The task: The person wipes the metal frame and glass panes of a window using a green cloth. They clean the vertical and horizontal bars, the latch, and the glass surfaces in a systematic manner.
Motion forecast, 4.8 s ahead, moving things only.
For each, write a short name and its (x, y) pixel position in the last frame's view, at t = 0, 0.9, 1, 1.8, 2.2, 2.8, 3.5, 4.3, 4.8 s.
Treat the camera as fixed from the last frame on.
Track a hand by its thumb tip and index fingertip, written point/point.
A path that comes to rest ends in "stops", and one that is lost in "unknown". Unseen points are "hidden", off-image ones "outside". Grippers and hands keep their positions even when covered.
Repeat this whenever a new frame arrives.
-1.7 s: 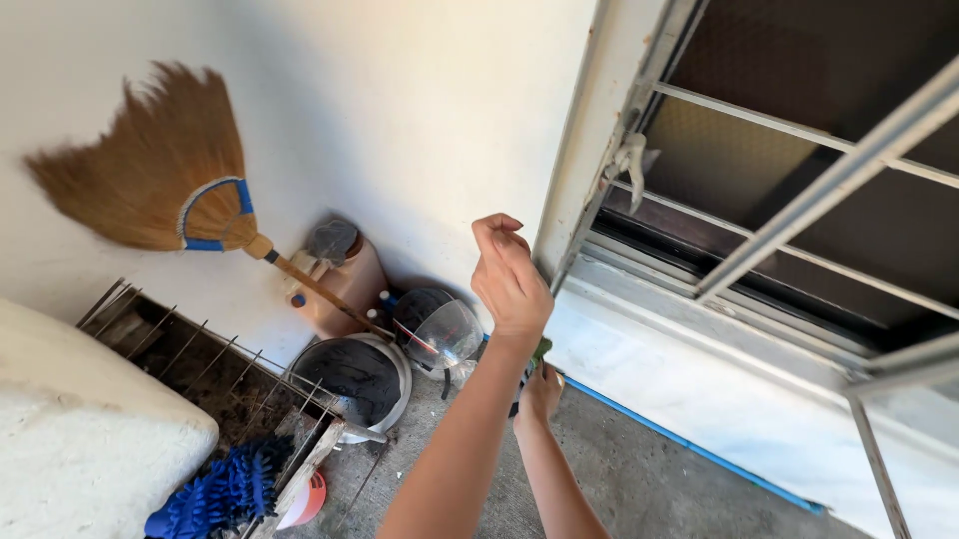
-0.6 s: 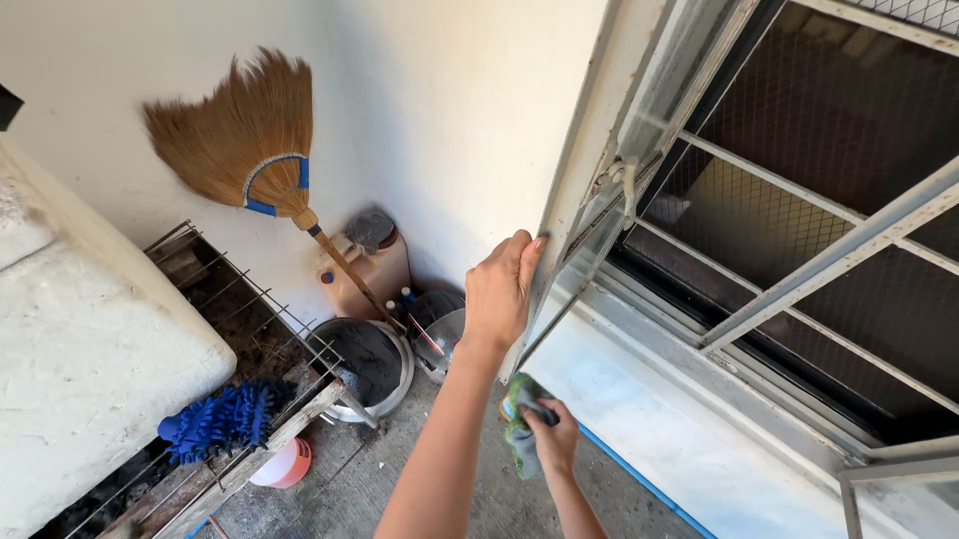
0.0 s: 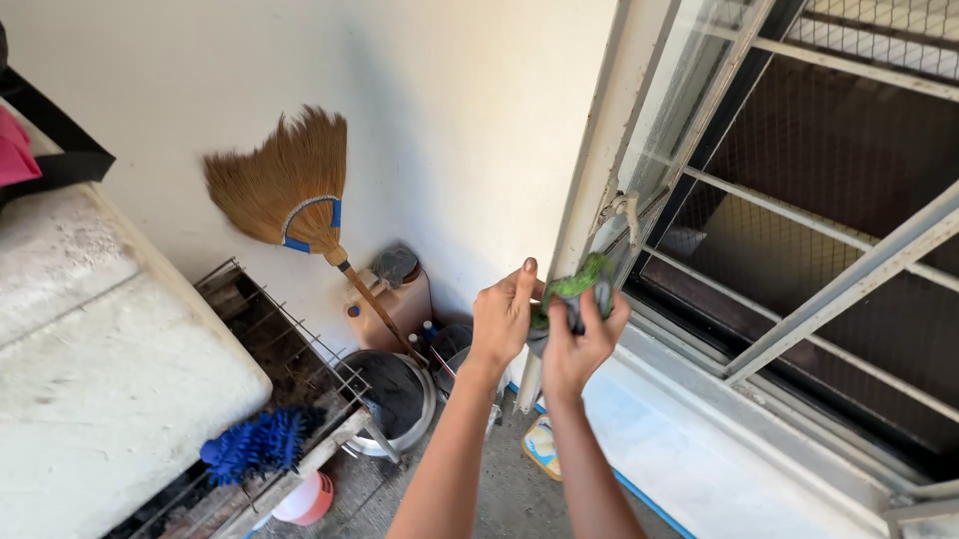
green and grey cleaning cloth: (577, 295) outside (637, 19) (576, 360) (644, 235) (706, 58) outside outside outside
metal-framed glass window sash with latch: (622, 195) (603, 197) (603, 198) (608, 176) (615, 159) (622, 145) (630, 112) (631, 116) (629, 132)
left hand: (531, 261)/(541, 292) (509, 247)/(534, 272) (504, 241)/(537, 267) (612, 243)/(548, 189) (596, 233)/(555, 188) (597, 228)/(547, 199) (601, 237)/(548, 206) (587, 259)/(535, 223) (595, 253)/(542, 220)
right hand: (557, 298)/(582, 278) outside outside (591, 351)/(601, 334) (655, 213)/(673, 180) (725, 31)/outside outside outside outside

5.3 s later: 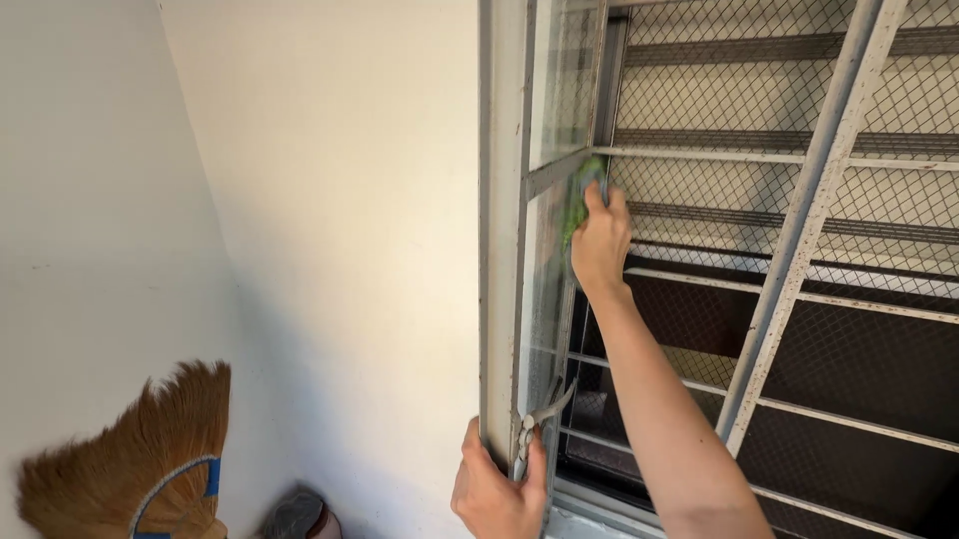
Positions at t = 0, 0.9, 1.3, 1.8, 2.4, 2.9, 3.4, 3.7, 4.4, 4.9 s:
green and grey cleaning cloth: (584, 195) (567, 371) (577, 258) (558, 406) (555, 525) (540, 483) (533, 493) (533, 496) (539, 439) (534, 465)
metal-framed glass window sash with latch: (532, 307) (541, 317) (538, 327) (535, 337) (546, 352) (531, 357) (528, 356) (532, 356) stops
left hand: (534, 434)/(477, 414) (543, 425)/(482, 400) (528, 428)/(492, 399) (515, 418)/(487, 392) (510, 445)/(501, 419) (466, 443)/(481, 454) (465, 438)/(481, 440) (463, 437)/(476, 437) (465, 441)/(482, 442) (467, 444)/(485, 445)
right hand: (596, 219)/(590, 180) (550, 395)/(551, 374) (572, 279)/(581, 247) (556, 439)/(555, 431) (563, 511)/(556, 517) (543, 490)/(545, 481) (535, 490)/(540, 482) (531, 494)/(535, 486) (540, 438)/(547, 433) (538, 464)/(547, 456)

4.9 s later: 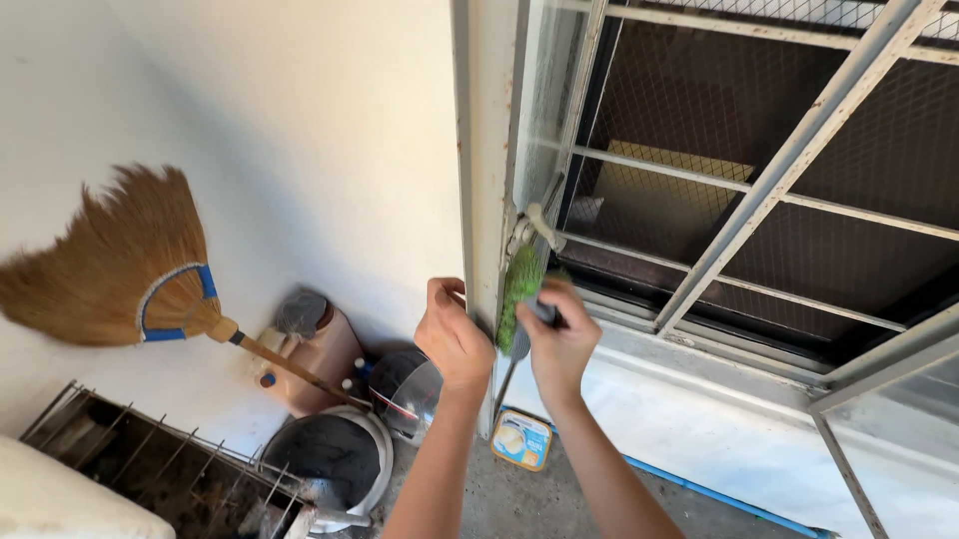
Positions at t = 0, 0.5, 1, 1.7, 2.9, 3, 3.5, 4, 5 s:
green and grey cleaning cloth: (520, 296) (547, 259) (544, 257) (527, 331) (504, 400) (504, 409) (537, 300) (520, 353) (455, 478)
metal-framed glass window sash with latch: (524, 172) (540, 91) (527, 117) (522, 143) (611, 173) (604, 161) (545, 147) (541, 161) (490, 246)
left hand: (443, 286)/(464, 283) (440, 291)/(463, 290) (444, 281)/(467, 286) (443, 278)/(466, 287) (439, 331)/(465, 337) (439, 339)/(468, 347) (454, 348)/(466, 357) (463, 353)/(462, 342) (430, 456)/(444, 461)
right hand: (524, 295)/(534, 287) (552, 268)/(555, 259) (542, 281)/(540, 275) (532, 333)/(534, 324) (504, 415)/(507, 405) (511, 411)/(508, 402) (545, 301)/(542, 293) (532, 353)/(533, 338) (479, 435)/(461, 431)

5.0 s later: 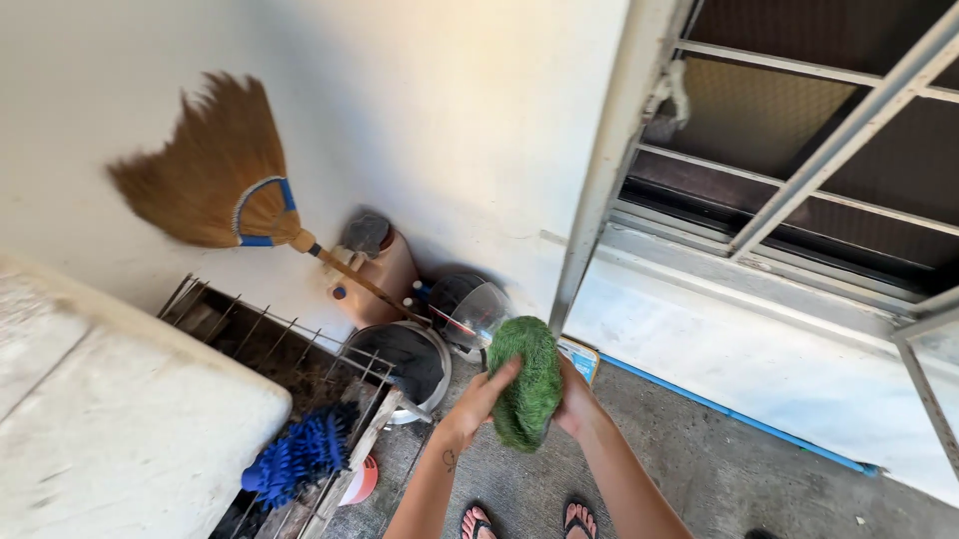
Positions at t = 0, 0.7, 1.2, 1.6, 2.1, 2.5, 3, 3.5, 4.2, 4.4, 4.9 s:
green and grey cleaning cloth: (524, 382) (487, 333) (531, 294) (719, 221) (857, 102) outside outside outside (837, 95) (917, 7) (676, 102)
metal-framed glass window sash with latch: (641, 112) (641, 112) (837, 27) outside outside outside outside outside outside outside outside
left hand: (505, 358)/(512, 369) (464, 319)/(492, 317) (544, 272)/(535, 303) (716, 211)/(668, 206) (879, 119)/(855, 51) (948, 20)/outside outside outside (817, 118)/(865, 94) (896, 42)/outside (666, 119)/(678, 104)
right hand: (549, 346)/(529, 344) (549, 264)/(638, 229) (681, 247)/(723, 210) (806, 209)/(831, 151) (936, 144)/(914, 130) outside outside outside outside outside outside

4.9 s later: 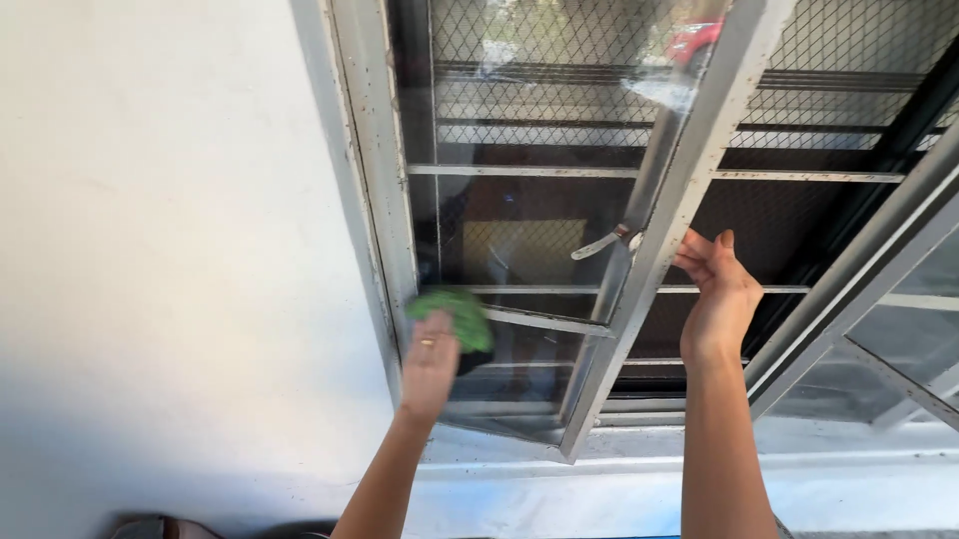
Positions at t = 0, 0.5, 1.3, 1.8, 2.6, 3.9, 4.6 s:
green and grey cleaning cloth: (453, 325) (480, 273) (401, 148) (519, 309) (602, 346) (530, 125) (547, 350)
metal-framed glass window sash with latch: (532, 187) (565, 197) (548, 199) (524, 201) (512, 189) (527, 210) (503, 245)
left hand: (451, 344)/(456, 328) (494, 287)/(486, 260) (410, 172)/(392, 129) (528, 333)/(532, 312) (566, 302)/(579, 293) (487, 422)/(456, 371) (427, 505)/(402, 461)
right hand: (726, 235)/(681, 234) (729, 261)/(701, 284) (707, 259)/(683, 278) (694, 245)/(684, 256) (663, 318)/(615, 305) (494, 191)/(489, 120) (528, 375)/(514, 355)

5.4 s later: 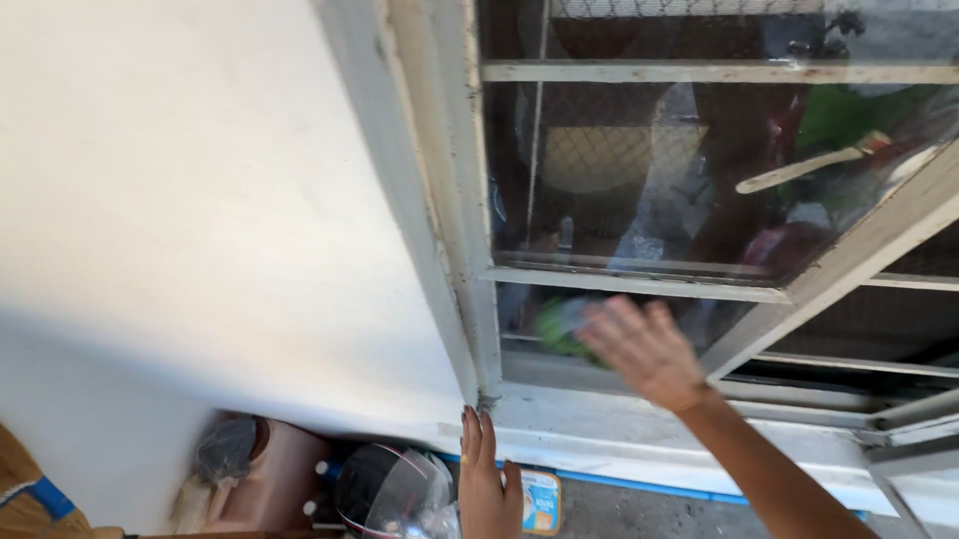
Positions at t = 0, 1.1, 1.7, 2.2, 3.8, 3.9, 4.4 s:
green and grey cleaning cloth: (577, 326) (700, 358) (675, 455) (677, 393) (719, 338) (714, 355) (574, 411)
left hand: (502, 462)/(479, 414) (611, 335)/(628, 274) (605, 328)/(640, 285) (591, 330)/(629, 289) (551, 332)/(580, 283) (551, 332)/(580, 284) (551, 328)/(576, 290)
right hand: (617, 342)/(586, 331) (716, 380)/(705, 360) (749, 435)/(754, 425) (682, 394)/(703, 373) (682, 334)/(708, 330) (693, 362)/(727, 348) (556, 397)/(573, 392)

